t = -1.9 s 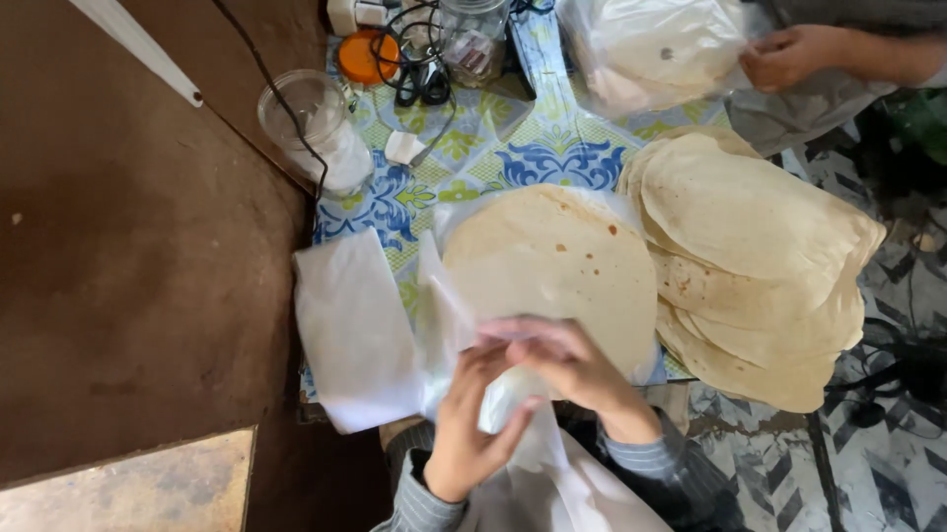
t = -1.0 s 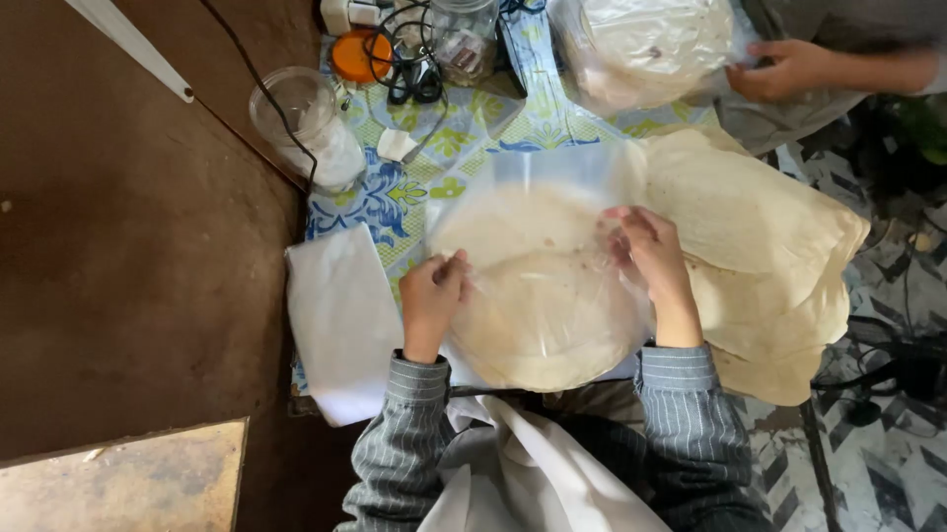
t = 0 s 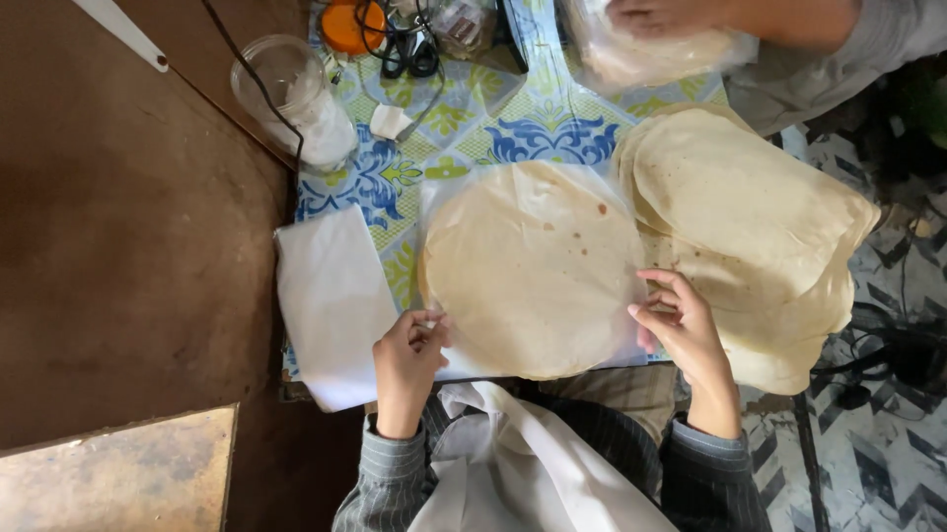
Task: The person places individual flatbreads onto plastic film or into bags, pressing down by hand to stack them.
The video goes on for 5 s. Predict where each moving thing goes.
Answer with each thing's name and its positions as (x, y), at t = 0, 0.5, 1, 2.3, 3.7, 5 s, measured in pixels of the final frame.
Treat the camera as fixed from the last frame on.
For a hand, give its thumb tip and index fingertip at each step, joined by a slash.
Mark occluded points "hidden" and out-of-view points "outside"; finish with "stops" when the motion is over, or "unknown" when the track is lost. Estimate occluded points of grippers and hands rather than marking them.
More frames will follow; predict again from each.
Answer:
round flatbread with small brown speckles: (744, 204) (744, 204) (761, 218) (661, 382) (538, 273) (544, 273)
clear plastic sheet: (334, 304) (334, 304) (334, 304) (334, 304) (334, 304) (356, 303)
left hand: (447, 321)/(441, 317) (524, 275)/(517, 244) (522, 268)/(497, 222) (540, 375)/(541, 326) (444, 263)/(404, 226) (394, 330)/(359, 318)
right hand: (633, 310)/(639, 274) (549, 274)/(563, 227) (670, 225)/(690, 188) (806, 283)/(799, 247) (615, 233)/(632, 220) (441, 337)/(429, 327)

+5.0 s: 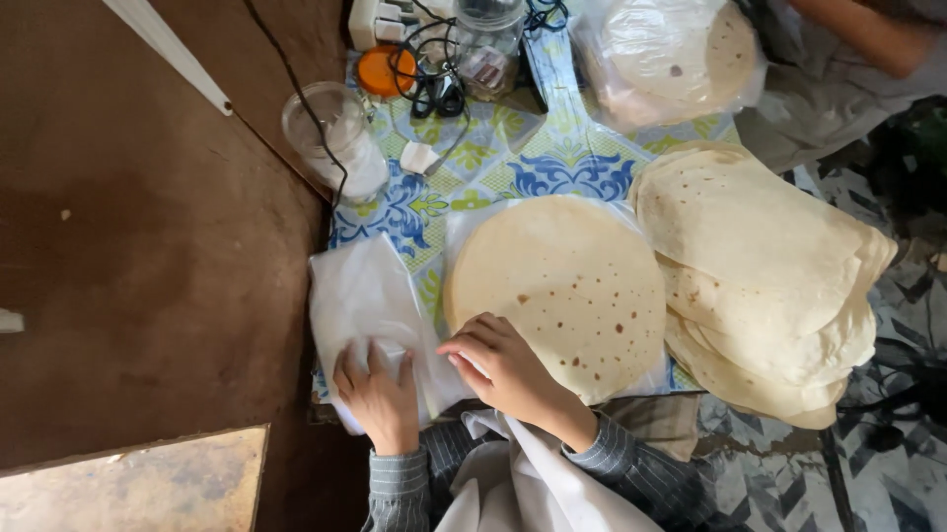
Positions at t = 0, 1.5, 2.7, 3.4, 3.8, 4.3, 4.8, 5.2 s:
clear plastic sheet: (376, 325) (377, 320) (386, 329) (521, 308) (562, 302) (541, 378) (572, 395) (578, 311)
left hand: (409, 354)/(376, 342) (422, 348)/(414, 342) (419, 367)/(394, 351) (427, 360)/(409, 333) (384, 344)/(386, 332) (492, 349)/(437, 279) (536, 332)/(547, 280) (488, 262)/(452, 200)
right hand: (455, 360)/(444, 350) (439, 344)/(442, 338) (439, 344)/(445, 341) (653, 254)/(641, 255) (683, 264)/(685, 234) (587, 416)/(588, 397) (661, 342)/(698, 235) (673, 279)/(695, 203)

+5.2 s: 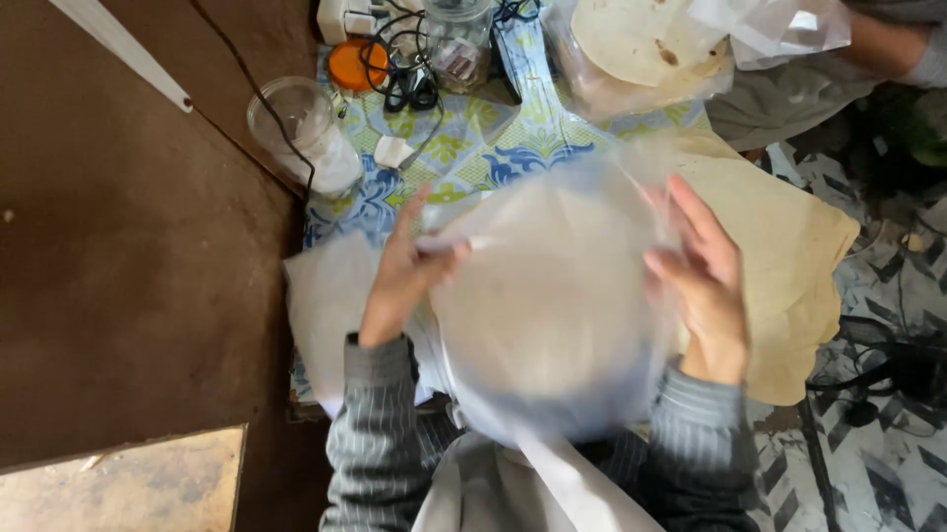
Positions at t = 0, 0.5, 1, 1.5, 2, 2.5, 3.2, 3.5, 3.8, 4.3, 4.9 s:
clear plastic sheet: (550, 296) (524, 267) (527, 275) (533, 280) stops
pale round flatbread: (747, 222) (747, 222) (747, 222) (747, 222) (747, 222) (747, 222) (747, 222) (747, 222) (719, 204) (726, 223) (885, 264)
left hand: (462, 251)/(426, 190) (415, 223)/(369, 212) (439, 263)/(370, 222) (448, 319)/(389, 262) (440, 231)/(383, 189) (439, 228)/(408, 184) (574, 333)/(565, 275) (604, 395)/(618, 340) (584, 335)/(580, 300) (575, 335)/(572, 306) (572, 336)/(569, 303)
right hand: (644, 262)/(663, 187) (611, 231)/(632, 194) (613, 244)/(635, 210) (618, 289)/(631, 250) (615, 207)/(631, 180) (618, 207)/(623, 177) (647, 246)/(669, 209) (650, 241)/(662, 205) (660, 217)/(663, 215) (715, 209)/(717, 202) (945, 291)/(911, 258)

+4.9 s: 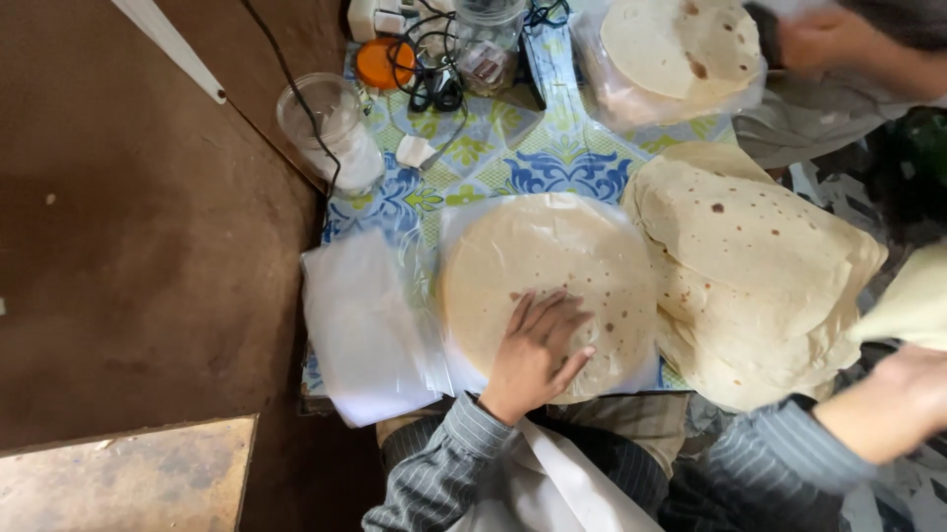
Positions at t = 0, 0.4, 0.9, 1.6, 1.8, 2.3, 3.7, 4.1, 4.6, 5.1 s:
pale round flatbread: (913, 303) (634, 442) (556, 305) (549, 292) stops
clear plastic sheet: (373, 328) (373, 328) (373, 328) (373, 328) (386, 307) (380, 316) (660, 369) (599, 291) (569, 292) (560, 289)
left hand: (588, 352)/(587, 319) (562, 403)/(557, 338) (470, 296)/(459, 297) (409, 339)/(387, 324) (410, 346)/(354, 332) (392, 345)/(382, 328) (498, 337)/(558, 342) (520, 293)/(533, 280) (487, 241)/(471, 213) (461, 241)/(457, 220)
right hand: outside/(937, 298) (822, 355)/(808, 332) (634, 280)/(633, 279) (625, 272)/(643, 239) (556, 261)/(548, 224) (527, 266)/(486, 218) (687, 366)/(677, 347) (680, 315)/(657, 274) (632, 286)/(637, 249) (638, 275)/(654, 241)

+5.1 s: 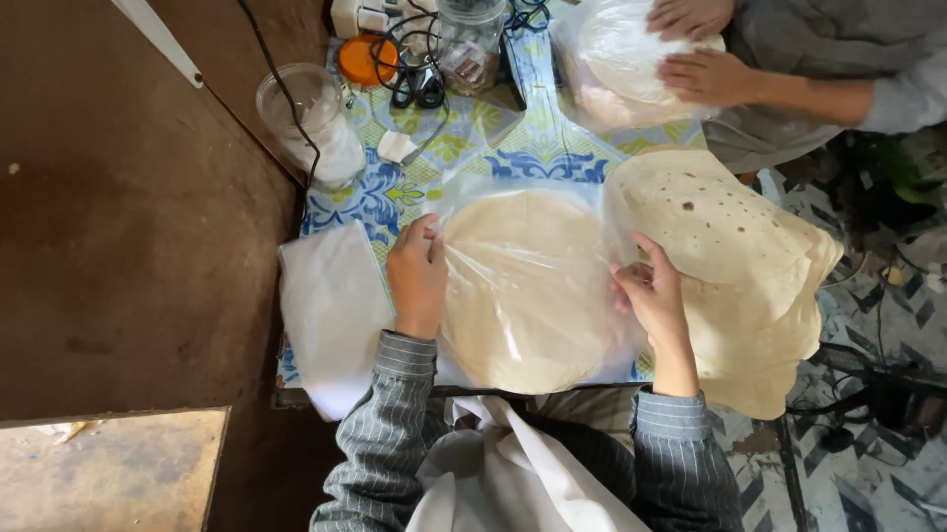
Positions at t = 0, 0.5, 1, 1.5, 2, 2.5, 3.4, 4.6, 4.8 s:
round flatbread with large brown spots: (718, 225) (718, 225) (718, 225) (718, 225) (718, 225) (718, 225) (718, 225) (727, 242) (776, 221)
left hand: (439, 239)/(435, 218) (441, 299)/(418, 263) (438, 287)/(426, 288) (433, 227)/(430, 221) (442, 305)/(423, 295) (441, 338)/(420, 324) (509, 276)/(501, 236) (505, 253)/(487, 219) (513, 264)/(513, 239)
right hand: (613, 272)/(629, 238) (611, 301)/(627, 252) (608, 304)/(604, 272) (608, 283)/(608, 250) (615, 301)/(625, 256) (618, 336)/(615, 304) (557, 262)/(559, 226) (689, 212)/(690, 208) (837, 229)/(836, 217)

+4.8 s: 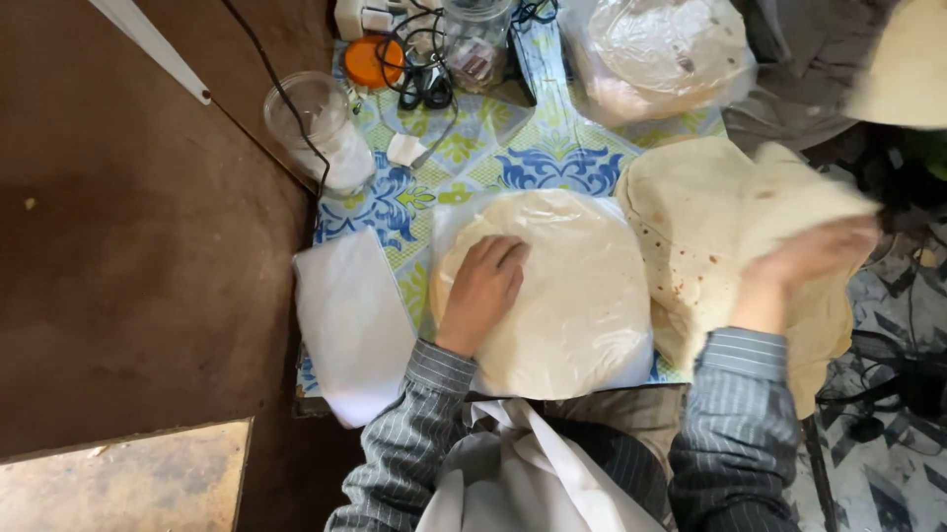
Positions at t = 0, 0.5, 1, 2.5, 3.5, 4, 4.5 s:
round flatbread with large brown spots: (792, 214) (661, 238) (532, 302) (531, 288) stops
clear plastic sheet: (352, 324) (352, 324) (352, 324) (363, 315) (360, 310) (353, 308) (373, 312)
left hand: (518, 268)/(518, 242) (501, 283)/(486, 251) (461, 290)/(436, 236) (377, 348)/(358, 325) (416, 344)/(376, 318) (398, 344)/(382, 336) (342, 347)/(313, 341)
right hand: (856, 221)/(856, 208) (838, 201)/(805, 163) (622, 277)/(608, 257) (585, 288)/(599, 255) (408, 317)/(405, 281) (406, 320)/(405, 277) (428, 313)/(416, 275)

